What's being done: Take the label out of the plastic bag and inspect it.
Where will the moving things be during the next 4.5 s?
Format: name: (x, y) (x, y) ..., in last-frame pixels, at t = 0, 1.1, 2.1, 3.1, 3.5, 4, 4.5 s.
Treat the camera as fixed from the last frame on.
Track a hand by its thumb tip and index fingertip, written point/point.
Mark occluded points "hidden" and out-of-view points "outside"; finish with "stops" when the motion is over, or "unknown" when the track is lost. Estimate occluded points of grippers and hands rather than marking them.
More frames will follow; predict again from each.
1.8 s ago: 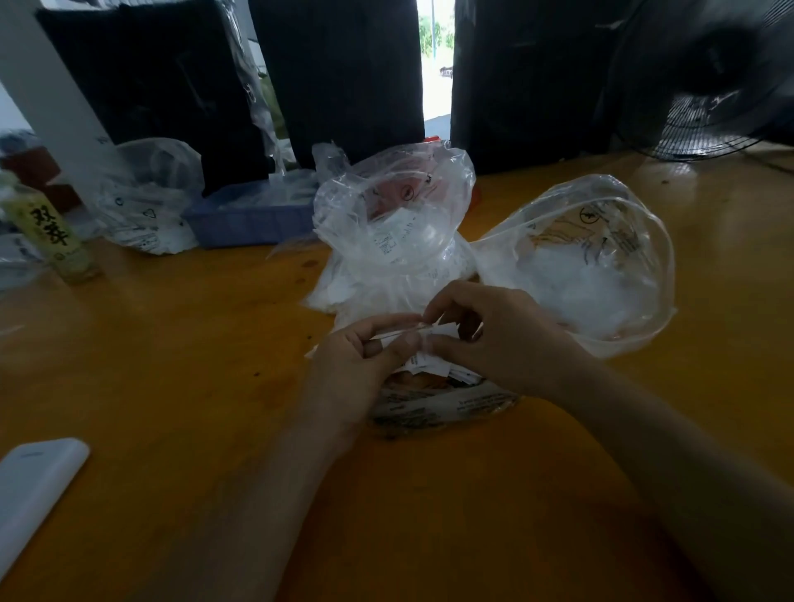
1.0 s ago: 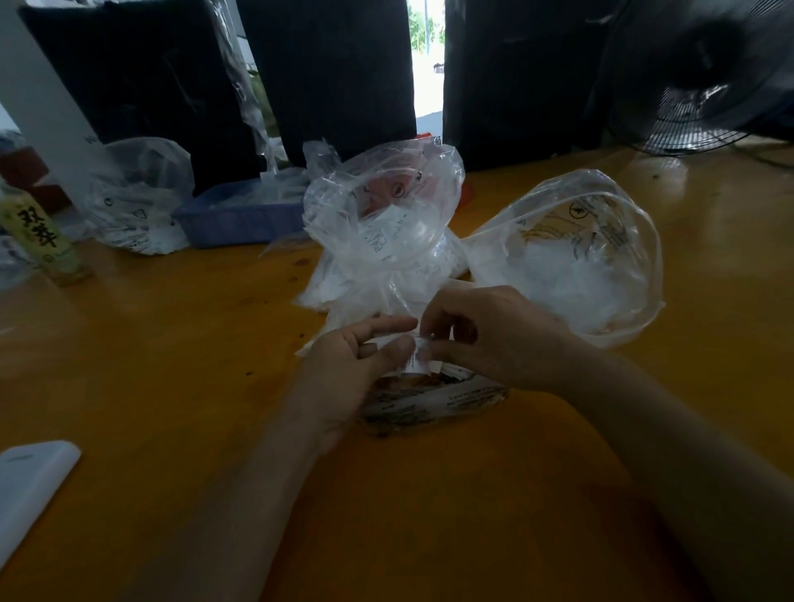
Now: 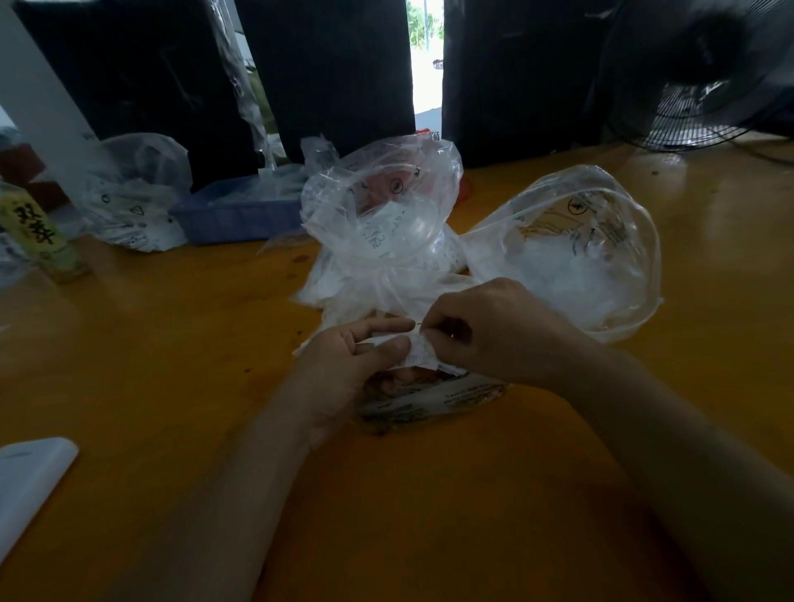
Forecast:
white printed label: (412, 346) (416, 341) (403, 315) (393, 214) (382, 225) stops
small clear plastic pouch: (408, 344) (416, 337) (403, 315) (393, 214) hidden hidden hidden
small clear plastic pouch: hidden hidden hidden hidden hidden (542, 262) (418, 294)
left hand: (408, 345)/(414, 326) (398, 336)/(407, 324) (390, 316)/(390, 310) (393, 236)/(401, 248) (354, 254)/(385, 238) (363, 313)/(398, 312) (407, 298)/(407, 292)
right hand: (427, 326)/(420, 327) (445, 309)/(435, 305) (416, 302)/(424, 295) (552, 289)/(563, 271) (544, 302)/(555, 291) (563, 225)/(558, 260) (441, 270)/(435, 285)

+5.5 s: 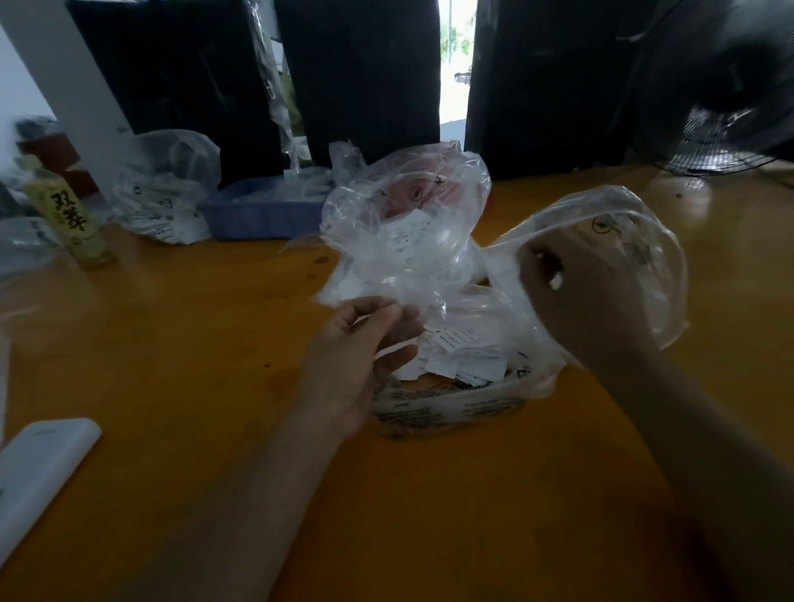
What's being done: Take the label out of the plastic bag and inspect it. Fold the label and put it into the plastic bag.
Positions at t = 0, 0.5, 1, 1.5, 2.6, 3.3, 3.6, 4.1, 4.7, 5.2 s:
white printed label: hidden hidden (471, 297) (476, 282) (469, 290) (464, 300) (466, 292) (447, 321) (433, 308) (418, 326)
small clear plastic pouch: (419, 310) (419, 308) (424, 300) (427, 297) (429, 298) (427, 302) (428, 301) (435, 322) (430, 310) (418, 326)
left hand: (397, 309)/(394, 304) (399, 314)/(397, 305) (402, 312)/(403, 301) (400, 306)/(408, 302) (408, 310)/(415, 307) (410, 307)/(419, 308) (410, 307)/(417, 304) (421, 313)/(426, 307) (417, 305)/(418, 301) (410, 305)/(414, 303)
right hand: (526, 250)/(527, 264) (446, 349)/(438, 321) (488, 274)/(486, 270) (483, 274)/(472, 273) (469, 281)/(462, 275) (464, 289)/(455, 281) (469, 282)/(462, 273) (450, 307)/(431, 289) (455, 287)/(457, 276) (431, 299)/(431, 300)

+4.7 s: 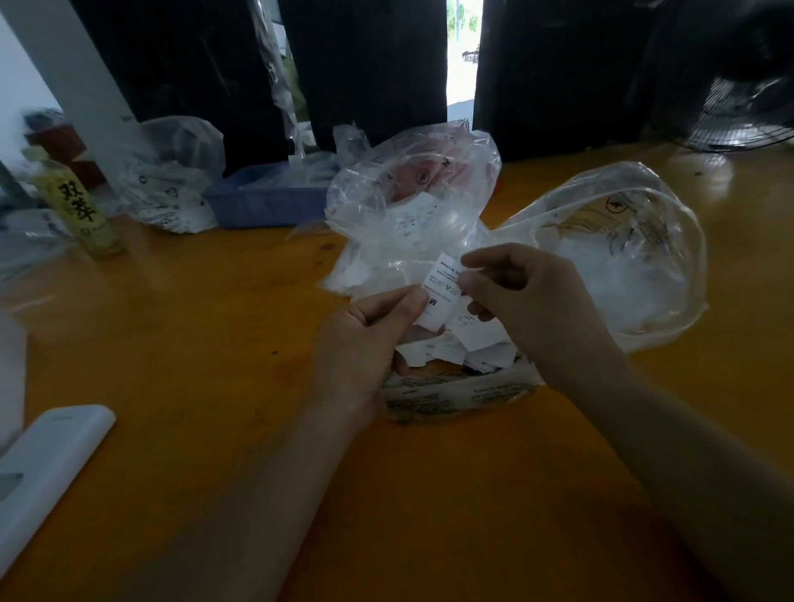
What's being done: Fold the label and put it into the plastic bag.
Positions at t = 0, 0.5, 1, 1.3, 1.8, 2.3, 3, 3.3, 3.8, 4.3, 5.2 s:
white printed label: (440, 292) (425, 310) (434, 229) (426, 211) (411, 217) stops
white printed label: hidden hidden hidden hidden hidden hidden hidden hidden hidden (493, 260) (479, 278)
small clear plastic pouch: (438, 294) (425, 310) (434, 229) (426, 211) (411, 217) stops
small clear plastic pouch: hidden hidden hidden hidden hidden (536, 250) (434, 299) (430, 293) (432, 297) (431, 294) (444, 301)
left hand: (424, 290)/(425, 286) (417, 289)/(422, 287) (379, 268)/(406, 277) (374, 279)/(410, 288) (381, 289)/(413, 298) (391, 285)/(424, 298) (428, 300)/(412, 282) (414, 291)/(410, 288) (410, 292)/(414, 283) (412, 289)/(423, 291) (435, 303)/(441, 295)
right hand: (463, 270)/(465, 259) (438, 283)/(439, 284) (456, 220)/(466, 215) (426, 175)/(441, 181) (583, 294)/(598, 296) (556, 217)/(547, 252) (454, 286)/(463, 308) (450, 283)/(457, 306) (472, 282)/(476, 296) (510, 231)/(499, 251) (461, 273)/(450, 254)

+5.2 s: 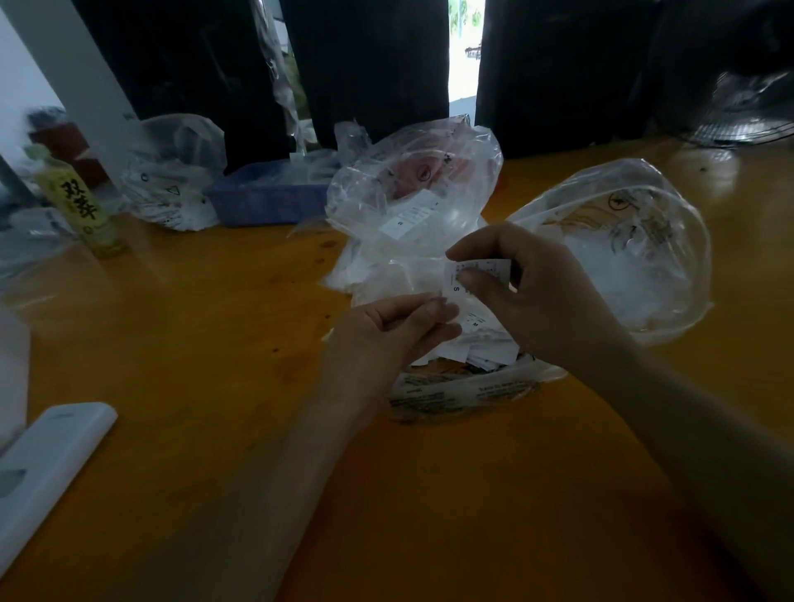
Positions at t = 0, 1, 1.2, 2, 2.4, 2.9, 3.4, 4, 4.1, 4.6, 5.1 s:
white printed label: (479, 276) (471, 295) (455, 297) (425, 315) (419, 191) (415, 200) stops
small clear plastic pouch: (444, 298) (451, 306) (450, 303) (425, 315) (419, 191) (415, 200) stops
small clear plastic pouch: hidden hidden hidden hidden hidden hidden hidden hidden hidden (557, 267) (449, 285)
left hand: (435, 301)/(441, 293) (439, 305)/(441, 299) (435, 302)/(439, 300) (424, 295)/(435, 292) (417, 287)/(434, 292) (399, 290)/(436, 307) (398, 289)/(437, 309) (397, 289)/(436, 309) (397, 288)/(436, 308) (397, 289)/(436, 309) (442, 282)/(453, 293)
right hand: (462, 270)/(450, 251) (454, 292)/(436, 278) (453, 279)/(455, 238) (440, 297)/(444, 292) (443, 174)/(438, 167) (381, 222)/(413, 229) (594, 277)/(609, 283) (563, 278)/(575, 282) (580, 266)/(581, 283) (572, 247)/(587, 275) (461, 258)/(465, 298)

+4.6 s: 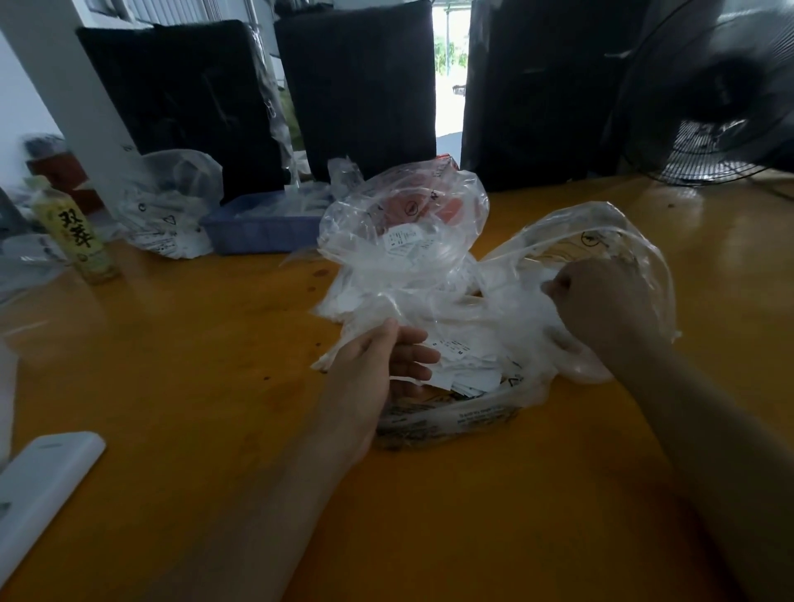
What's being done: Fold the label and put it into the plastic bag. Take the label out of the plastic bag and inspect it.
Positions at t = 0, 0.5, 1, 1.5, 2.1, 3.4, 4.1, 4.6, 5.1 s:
white printed label: hidden hidden hidden hidden (454, 352) (465, 265) (445, 318) (449, 331) (431, 333)
small clear plastic pouch: (536, 298) (433, 317) (422, 325) (415, 334) (415, 330) (421, 324) (426, 326) (433, 336) (429, 336)
left hand: (386, 320)/(422, 338) (426, 315)/(437, 324) (420, 308)/(413, 318) (402, 324)/(409, 319) (399, 320)/(410, 321) (406, 326)/(416, 320) (415, 327)/(421, 320) stops
right hand: (549, 279)/(563, 306) (444, 292)/(449, 329) (433, 302)/(444, 332) (442, 364)/(453, 344) (449, 341)/(456, 349) (462, 279)/(457, 288) (456, 302)/(443, 300) (454, 313)/(439, 314) (435, 311)/(445, 296)

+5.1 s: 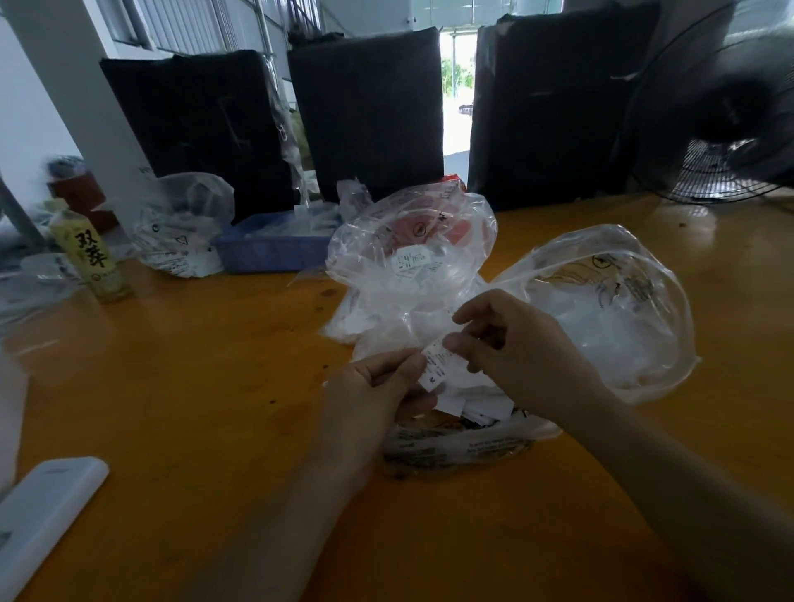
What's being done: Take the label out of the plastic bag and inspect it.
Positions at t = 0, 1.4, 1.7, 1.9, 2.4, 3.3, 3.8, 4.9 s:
white printed label: (440, 361) (414, 258) stops
small clear plastic pouch: (438, 364) (414, 258) stops
small clear plastic pouch: hidden hidden hidden hidden hidden (565, 313) (561, 314) (441, 367)
left hand: (422, 358)/(426, 348) (388, 338)/(425, 349) (391, 342)/(428, 354) (391, 344)/(427, 356) (393, 344)/(432, 361) (391, 343)/(428, 359) (391, 344)/(429, 361) (431, 360)/(431, 357)
right hand: (444, 337)/(455, 322) (448, 239)/(450, 226) (592, 322)/(589, 320) (565, 336)/(581, 334) (580, 320)/(584, 329) (593, 296)/(580, 326) (579, 290)/(576, 307) (446, 346)/(453, 365)

